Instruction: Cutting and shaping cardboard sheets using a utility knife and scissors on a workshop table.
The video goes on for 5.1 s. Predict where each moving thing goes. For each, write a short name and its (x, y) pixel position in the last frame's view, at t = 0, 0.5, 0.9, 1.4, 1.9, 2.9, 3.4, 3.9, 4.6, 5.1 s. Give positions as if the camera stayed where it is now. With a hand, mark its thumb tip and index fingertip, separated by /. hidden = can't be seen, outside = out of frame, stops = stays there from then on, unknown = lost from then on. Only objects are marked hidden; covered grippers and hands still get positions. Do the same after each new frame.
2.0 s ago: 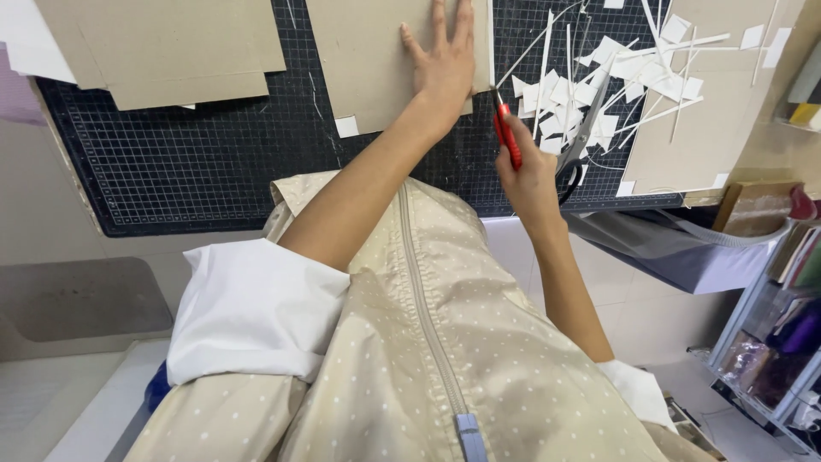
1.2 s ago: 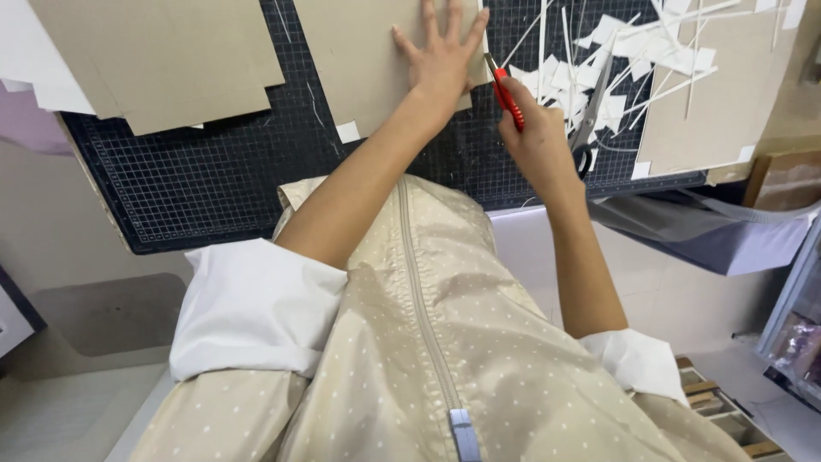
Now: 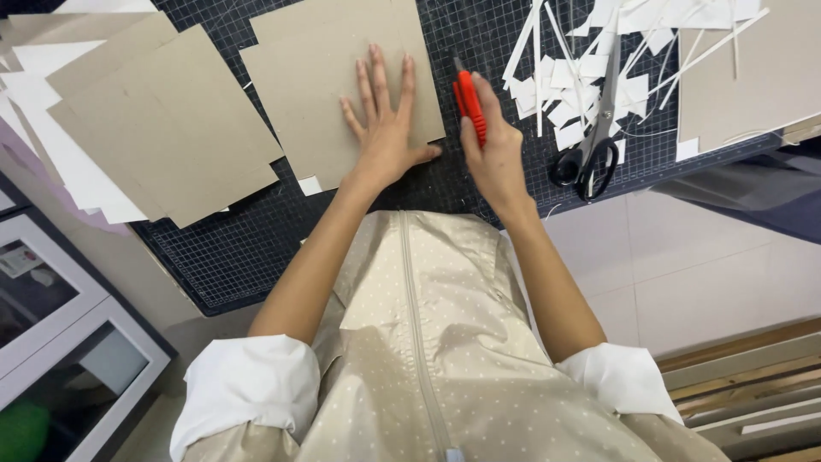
notched cardboard sheet: (340, 83) (336, 88) (335, 92) (335, 92) (335, 92) (343, 140) (350, 178) (323, 214) (293, 213) (290, 228)
red utility knife: (470, 103) (423, 68) (410, 76) (403, 92) (468, 95) (501, 290) stops
black-handled scissors: (599, 128) (599, 128) (599, 128) (599, 128) (599, 128) (600, 164) (520, 302) (526, 325) (529, 327) (535, 324)
left hand: (442, 155)/(407, 55) (433, 118)/(402, 51) (435, 116)/(405, 51) (428, 118)/(406, 50) (344, 138)/(301, 101) (283, 205)/(282, 183) (277, 246)/(268, 217) (250, 282)/(240, 259) (219, 286)/(211, 261) (210, 295)/(203, 275)
right hand: (468, 119)/(476, 77) (437, 106)/(437, 64) (441, 113)/(438, 72) (446, 125)/(437, 82) (473, 119)/(471, 88) (583, 198)/(646, 159) (532, 361)/(518, 280) (555, 399)/(536, 324) (556, 395)/(541, 327) (562, 387)/(549, 328)

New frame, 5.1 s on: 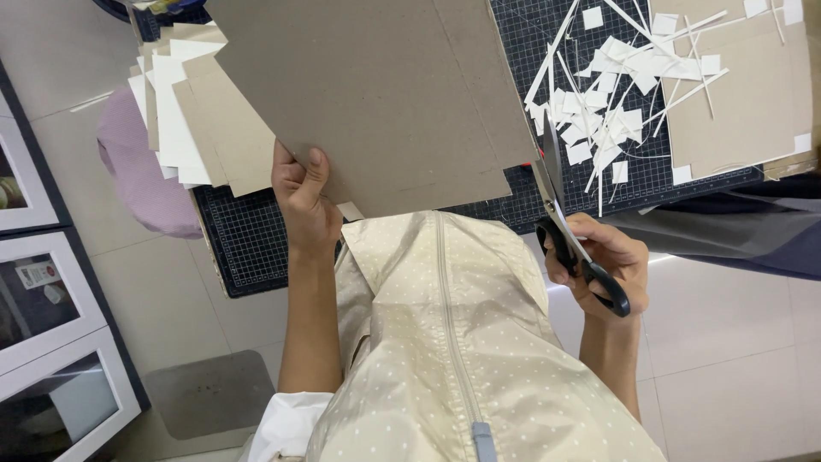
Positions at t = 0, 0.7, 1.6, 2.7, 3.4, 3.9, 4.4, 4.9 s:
notched cardboard sheet: (382, 92) (380, 95) (382, 96) (397, 95) (388, 92) (401, 96) stops
black-handled scissors: (561, 225) (559, 220) (554, 215) (560, 195) (553, 184) (562, 161) (557, 161) (565, 154)
left hand: (311, 137)/(308, 125) (310, 142)/(303, 129) (319, 141)/(312, 130) (332, 139)/(324, 133) (328, 143)/(320, 136) (336, 145)/(330, 138) stops
right hand: (587, 288)/(573, 229) (577, 282)/(571, 230) (565, 270)/(568, 226) (568, 256)/(563, 197) (562, 238)/(561, 190) (573, 216)/(565, 161) (565, 208)/(562, 162) (578, 209)/(566, 152)

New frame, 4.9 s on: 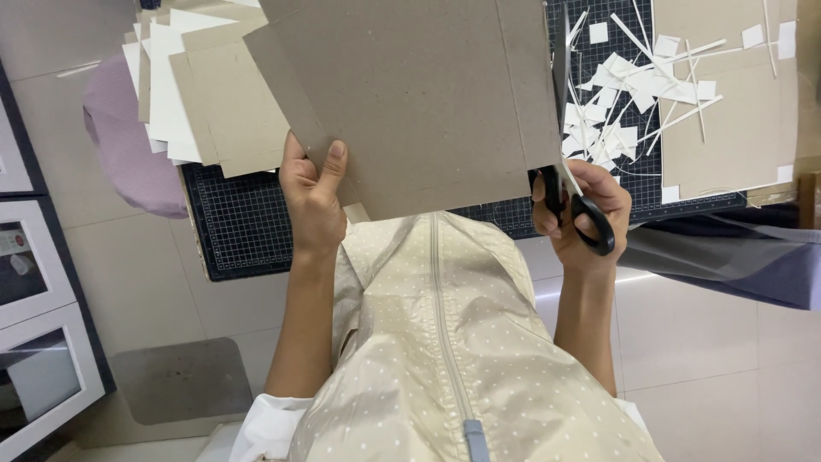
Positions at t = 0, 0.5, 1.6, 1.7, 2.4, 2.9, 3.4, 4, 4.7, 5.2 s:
notched cardboard sheet: (410, 90) (405, 92) (406, 93) (403, 91) (426, 63) (425, 76) (435, 81) (442, 79) stops
red utility knife: (530, 167) (530, 167) (530, 167) (530, 167) (500, 116) (469, 139) (418, 146) (423, 140) (410, 133) (416, 139)
black-handled scissors: (566, 164) (563, 159) (599, 125) (618, 121) (657, 147) stops
left hand: (339, 133)/(331, 131) (335, 137)/(329, 134) (339, 138)/(330, 133) (336, 138)/(327, 133) (394, 93)/(379, 68) (414, 150)/(412, 94) (425, 127)/(408, 76) (436, 132)/(417, 70) (433, 134)/(417, 69) (427, 155)/(418, 74)
right hand: (574, 219)/(566, 163) (566, 210)/(564, 158) (603, 171)/(605, 128) (600, 158)/(621, 124) (489, 145)/(522, 111) (478, 168)/(491, 142) (441, 174)/(435, 142) (453, 166)/(443, 135) (463, 158)/(435, 130) (461, 170)/(441, 138)

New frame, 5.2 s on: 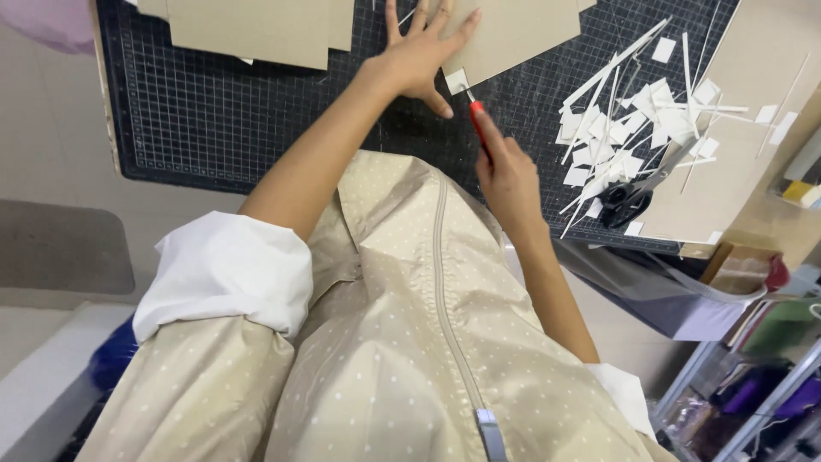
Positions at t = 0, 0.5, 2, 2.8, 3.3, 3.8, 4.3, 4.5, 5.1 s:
notched cardboard sheet: (507, 28) hidden (436, 44) (436, 44) (436, 44) (436, 44) (436, 44) (436, 44) (452, 40)
red utility knife: (480, 123) (578, 118) (559, 35) (561, 31) (562, 22) (558, 71) (594, 73) (586, 79) (577, 111)
right hand: (486, 154)/(482, 113) (554, 141)/(587, 101) (544, 63)/(567, 19) (544, 60)/(569, 16) (549, 59)/(564, 7) (550, 99)/(560, 54) (568, 103)/(605, 71) (559, 120)/(576, 91) (548, 104)/(585, 94)

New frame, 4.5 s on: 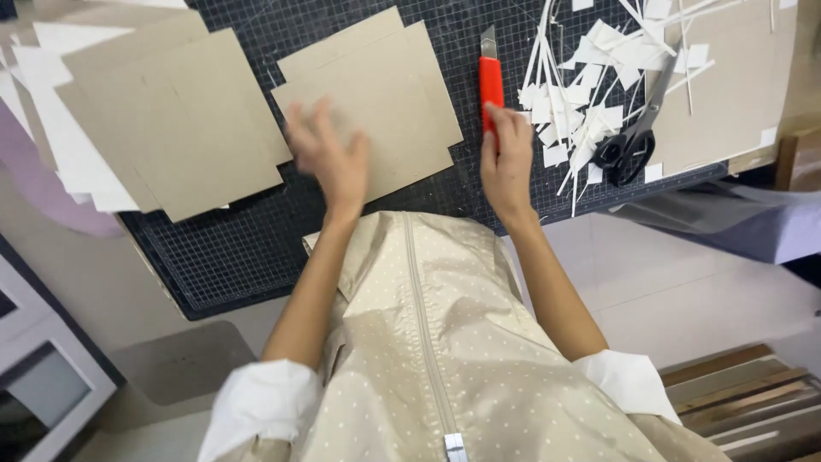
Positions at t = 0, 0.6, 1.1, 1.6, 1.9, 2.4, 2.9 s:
notched cardboard sheet: (369, 105) (368, 107) (340, 126) (340, 126) (340, 126) (340, 126) hidden
red utility knife: (491, 87) (503, 111) (474, 188) (459, 295) (465, 341) (511, 455) outside
left hand: (361, 136)/(329, 101) (344, 154)/(290, 129) (325, 180)/(283, 145) (419, 237)/(416, 234) (438, 264)/(435, 267) (549, 398)/(536, 396) outside
right hand: (490, 129)/(488, 101) (476, 117)/(505, 93) (486, 185)/(469, 155) (470, 300)/(440, 259) (489, 392)/(484, 317) outside/(544, 449) outside

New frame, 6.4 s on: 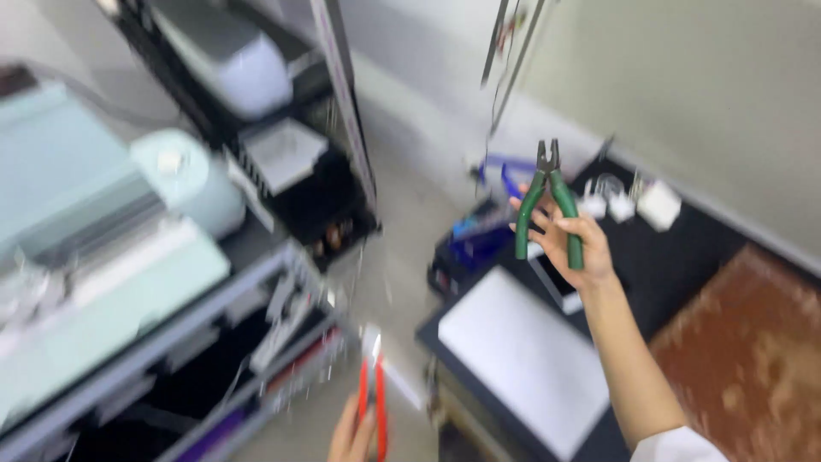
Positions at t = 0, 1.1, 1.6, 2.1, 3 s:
red utility knife: (372, 391) outside outside stops
green-handled pliers: (548, 199) outside outside stops
left hand: (373, 411)/(382, 399) outside outside outside outside
right hand: (557, 225)/(541, 181) outside outside outside outside

